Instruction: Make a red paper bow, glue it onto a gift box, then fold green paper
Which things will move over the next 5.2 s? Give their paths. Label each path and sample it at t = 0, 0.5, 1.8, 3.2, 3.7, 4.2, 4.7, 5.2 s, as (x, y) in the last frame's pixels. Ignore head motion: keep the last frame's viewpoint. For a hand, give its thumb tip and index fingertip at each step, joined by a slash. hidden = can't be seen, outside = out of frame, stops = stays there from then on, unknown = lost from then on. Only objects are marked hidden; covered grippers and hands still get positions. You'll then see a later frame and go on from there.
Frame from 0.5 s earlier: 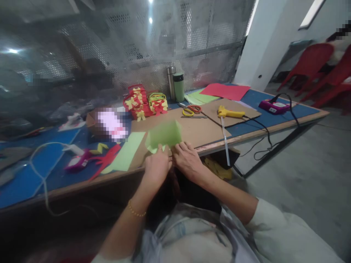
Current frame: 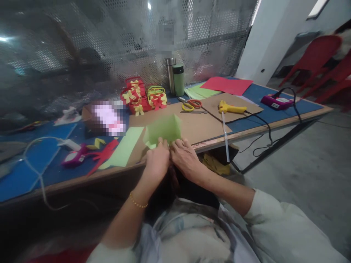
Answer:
left hand: (165, 154)/(164, 144) (165, 155)/(165, 145) (167, 157)/(168, 143) (166, 167)/(162, 150) (166, 160)/(166, 146) (165, 159)/(164, 149) (159, 168)/(157, 149) (154, 168)/(156, 153)
right hand: (172, 153)/(171, 152) (173, 153)/(170, 150) (175, 151)/(180, 150) (174, 161)/(173, 144) (173, 158)/(173, 145) (170, 156)/(165, 149) (163, 164)/(160, 148) (160, 164)/(160, 148)

